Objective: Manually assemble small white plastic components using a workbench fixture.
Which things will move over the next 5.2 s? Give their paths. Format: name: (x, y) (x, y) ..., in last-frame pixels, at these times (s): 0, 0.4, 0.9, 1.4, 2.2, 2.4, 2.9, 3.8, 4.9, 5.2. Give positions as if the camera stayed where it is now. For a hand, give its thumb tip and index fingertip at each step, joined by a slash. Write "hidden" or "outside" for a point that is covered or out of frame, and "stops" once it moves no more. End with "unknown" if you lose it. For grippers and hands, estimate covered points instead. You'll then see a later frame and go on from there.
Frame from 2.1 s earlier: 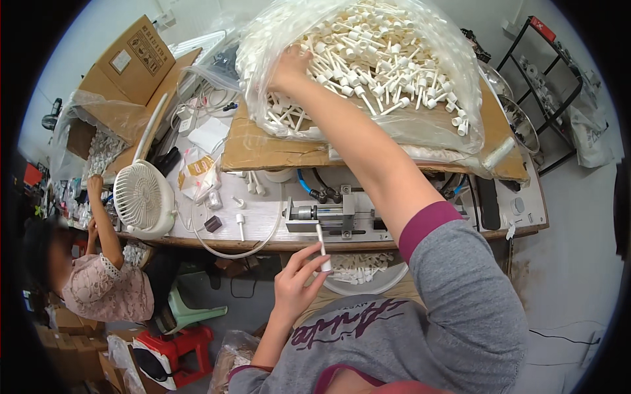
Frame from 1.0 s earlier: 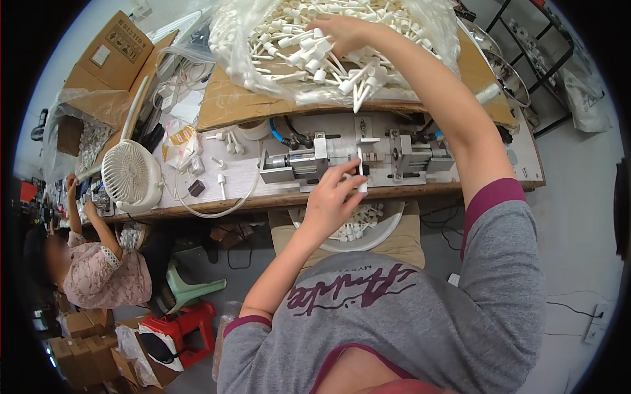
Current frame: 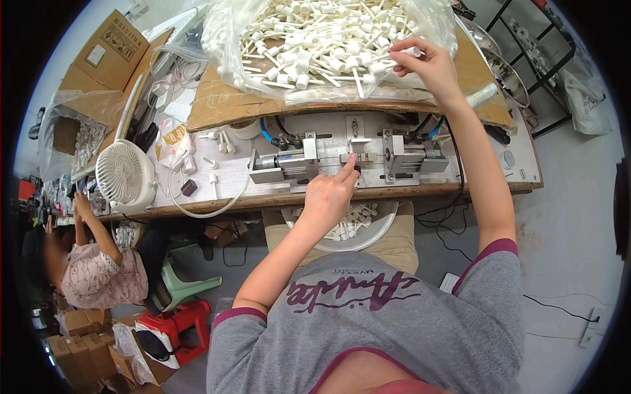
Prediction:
white plastic stem with cap: (352, 151) (352, 154) (356, 169) (350, 151) hidden hidden hidden hidden hidden hidden
white plastic stem with cap: (402, 56) (422, 57) (421, 126) (410, 145) (387, 157) (402, 143) (409, 143) (387, 174) (370, 178) (377, 183)
white plastic stem with cap: hidden hidden (402, 135) (391, 164) (377, 177) (372, 180) (350, 151) hidden hidden hidden
left hand: (351, 188)/(353, 176) (359, 189)/(357, 168) (358, 197)/(359, 178) (353, 189)/(354, 174) (357, 198)/(372, 182) (363, 207)/(370, 191) (349, 187)/(352, 175) (365, 140)/(346, 135) (375, 61)/(374, 57) (363, 66)/(364, 65)
right hand: (394, 55)/(391, 52) (424, 55)/(417, 49) (412, 123)/(404, 114) (403, 143)/(401, 138) (377, 158)/(374, 153) (386, 143)/(382, 140) (412, 152)/(405, 129) (376, 177)/(378, 164) (359, 185)/(363, 170) (366, 181)/(369, 168)

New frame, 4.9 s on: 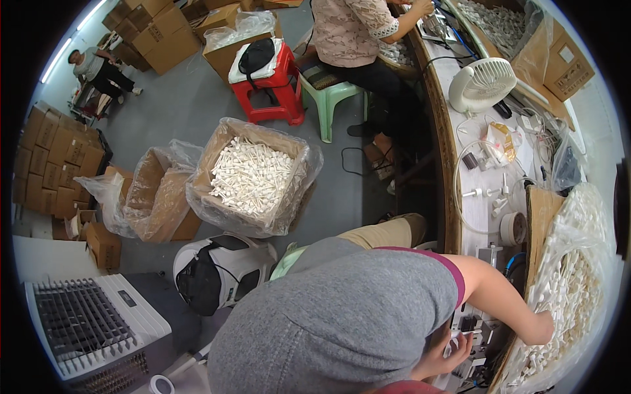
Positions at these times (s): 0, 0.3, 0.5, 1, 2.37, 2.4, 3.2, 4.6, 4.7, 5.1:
white plastic stem with cap: (456, 342) (452, 348) (462, 334) (469, 323) hidden hidden hidden hidden hidden hidden
white plastic stem with cap: hidden hidden hidden (501, 321) (480, 323) (480, 324) hidden hidden hidden hidden
white plastic stem with cap: hidden hidden hidden hidden (525, 350) (527, 350) (480, 352) (480, 333) (478, 333) hidden
white plastic stem with cap: hidden hidden hidden hidden hidden hidden (475, 339) (477, 330) (477, 331) (476, 326)
white plastic stem with cap: hidden hidden hidden hidden hidden hidden (477, 320) (460, 305) (458, 305) (475, 317)
left hand: (527, 338)/(530, 338) (530, 335)/(531, 336) (518, 344)/(535, 337) (484, 324)/(499, 327) (451, 326)/(462, 328) (452, 328)/(463, 330) (483, 334)/(476, 343) (459, 331)/(471, 322) (453, 334)/(467, 325) (460, 323)/(484, 314)
right hand: (453, 334)/(462, 336) (455, 339)/(465, 342) (453, 333)/(462, 337) (451, 326)/(461, 329) (520, 352)/(526, 354) (522, 355)/(527, 357) (460, 345)/(476, 345) (453, 331)/(469, 331) (449, 333)/(465, 332) (452, 326)/(459, 326)

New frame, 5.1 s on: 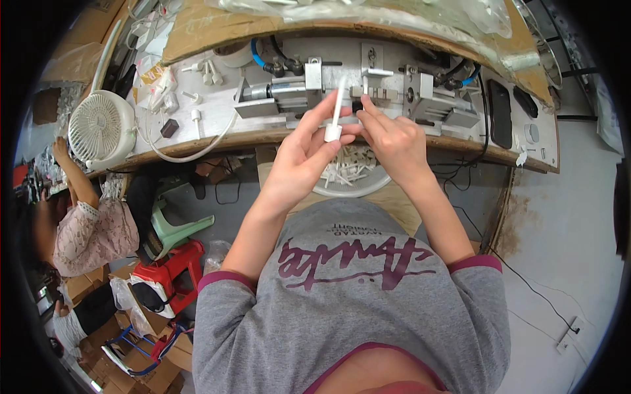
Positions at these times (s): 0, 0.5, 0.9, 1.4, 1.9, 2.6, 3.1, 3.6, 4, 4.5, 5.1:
white plastic stem with cap: (366, 93) (364, 105) hidden hidden hidden hidden hidden hidden hidden hidden hidden
white plastic stem with cap: (336, 114) (340, 116) (366, 95) (366, 86) (382, 154) hidden hidden hidden hidden hidden hidden
bunch of white plastic stems: hidden hidden outside outside outside (431, 108) (426, 126) (424, 114) (428, 109) (432, 116) (421, 120)
white plastic stem with cap: hidden hidden hidden hidden hidden (366, 109) (369, 90) hidden hidden hidden hidden
white plastic stem with cap: hidden hidden hidden hidden hidden hidden hidden (382, 94) (378, 75) (377, 85) hidden
left hand: (342, 143)/(337, 94) (341, 142)/(338, 120) (362, 138)/(365, 121) (363, 129)/(365, 115) (378, 133)/(376, 97) (361, 137)/(366, 121) (359, 131)/(368, 117) (392, 137)/(385, 115) (381, 121)/(374, 117) (371, 128)/(370, 121) (366, 141)/(370, 121)
right hand: (366, 128)/(367, 118) (369, 68)/(375, 55) outside outside outside (414, 110)/(408, 90) (424, 122)/(417, 100) (406, 100)/(409, 83) (411, 92)/(408, 79) (424, 111)/(418, 86) (417, 111)/(412, 89)

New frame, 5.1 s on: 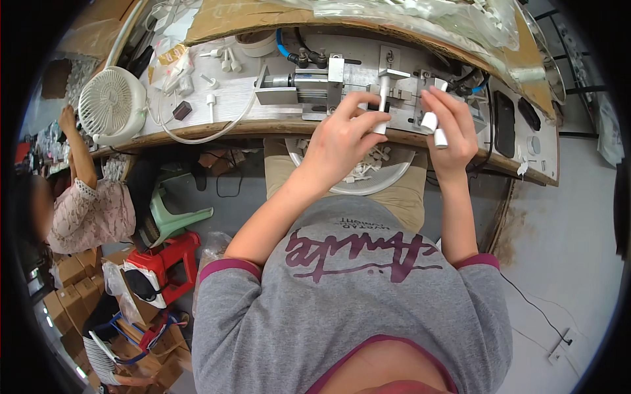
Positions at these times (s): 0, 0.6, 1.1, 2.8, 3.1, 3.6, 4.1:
white plastic stem with cap: (382, 108) (382, 87) hidden hidden hidden hidden hidden
white plastic stem with cap: hidden hidden hidden (354, 16) (392, 94) (385, 84) hidden
left hand: (380, 136)/(386, 116) (388, 133)/(387, 112) (376, 130)/(381, 115) (385, 16)/(365, 5) (399, 128)/(393, 103) (379, 127)/(382, 113) (397, 121)/(400, 90)
right hand: (431, 112)/(428, 90) (423, 120)/(423, 99) (420, 115)/(431, 90) outside outside outside outside

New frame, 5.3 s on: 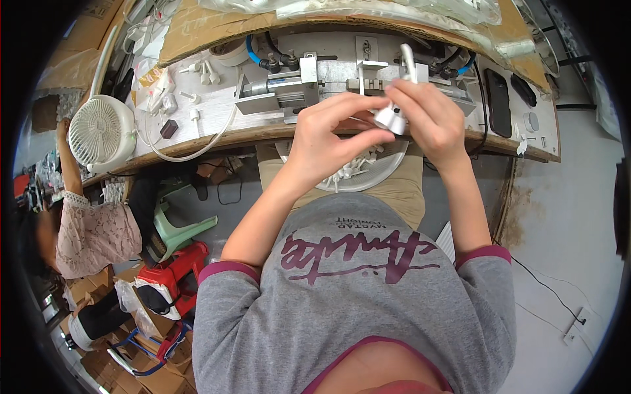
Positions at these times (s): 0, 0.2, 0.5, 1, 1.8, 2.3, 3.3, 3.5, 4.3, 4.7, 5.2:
white plastic stem with cap: (386, 117) (370, 104) (360, 83) (361, 82) hidden hidden hidden hidden hidden hidden hidden
white plastic stem with cap: (399, 120) (414, 112) (421, 108) (389, 112) (361, 80) hidden hidden hidden hidden hidden hidden
white plastic stem with cap: (409, 65) (418, 61) (434, 64) (409, 72) (416, 86) (361, 85) hidden hidden hidden hidden hidden
white plastic stem with cap: hidden hidden hidden hidden hidden hidden (362, 91) (364, 93) (361, 78) hidden hidden
bunch of white plastic stems: hidden hidden hidden hidden hidden hidden outside outside outside (394, 100) (451, 104)
left hand: (386, 137)/(386, 102) (368, 131)/(372, 110) (360, 120)/(361, 106) (393, 138)/(392, 106) (364, 123)/(364, 104) outside (368, 117)/(374, 89) (365, 129)/(369, 110) (361, 121)/(364, 106) (357, 83)/(366, 72) (360, 123)/(364, 109)
right hand: (406, 107)/(395, 87) (415, 99)/(403, 77) (427, 97)/(419, 80) (399, 100)/(400, 93) (406, 104)/(414, 86) (369, 122)/(367, 111) outside outside outside (397, 85)/(388, 66) (421, 85)/(432, 80)

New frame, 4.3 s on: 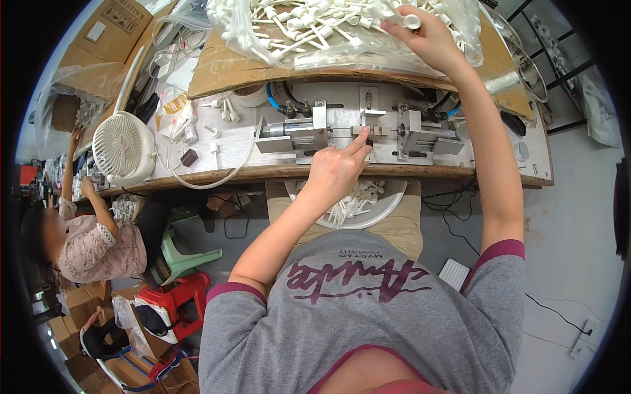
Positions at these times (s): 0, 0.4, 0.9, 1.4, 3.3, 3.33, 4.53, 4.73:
bunch of white plastic stems: (400, 19) (389, 144) (437, 145) (414, 163) (427, 166) (428, 166) (431, 173) (432, 164)
left hand: (363, 164)/(365, 150) (360, 131)/(367, 121) (362, 165)/(365, 153) (386, 167)/(381, 142) (361, 170)/(367, 154) (360, 171)/(367, 156) (363, 164)/(365, 149) (364, 166)/(364, 151)
right hand: (389, 32)/(391, 24) (393, 131)/(384, 116) (412, 131)/(421, 125) (396, 153)/(402, 143) (402, 156)/(401, 144) (403, 157)/(400, 148) (428, 178)/(415, 127) (416, 168)/(428, 143)

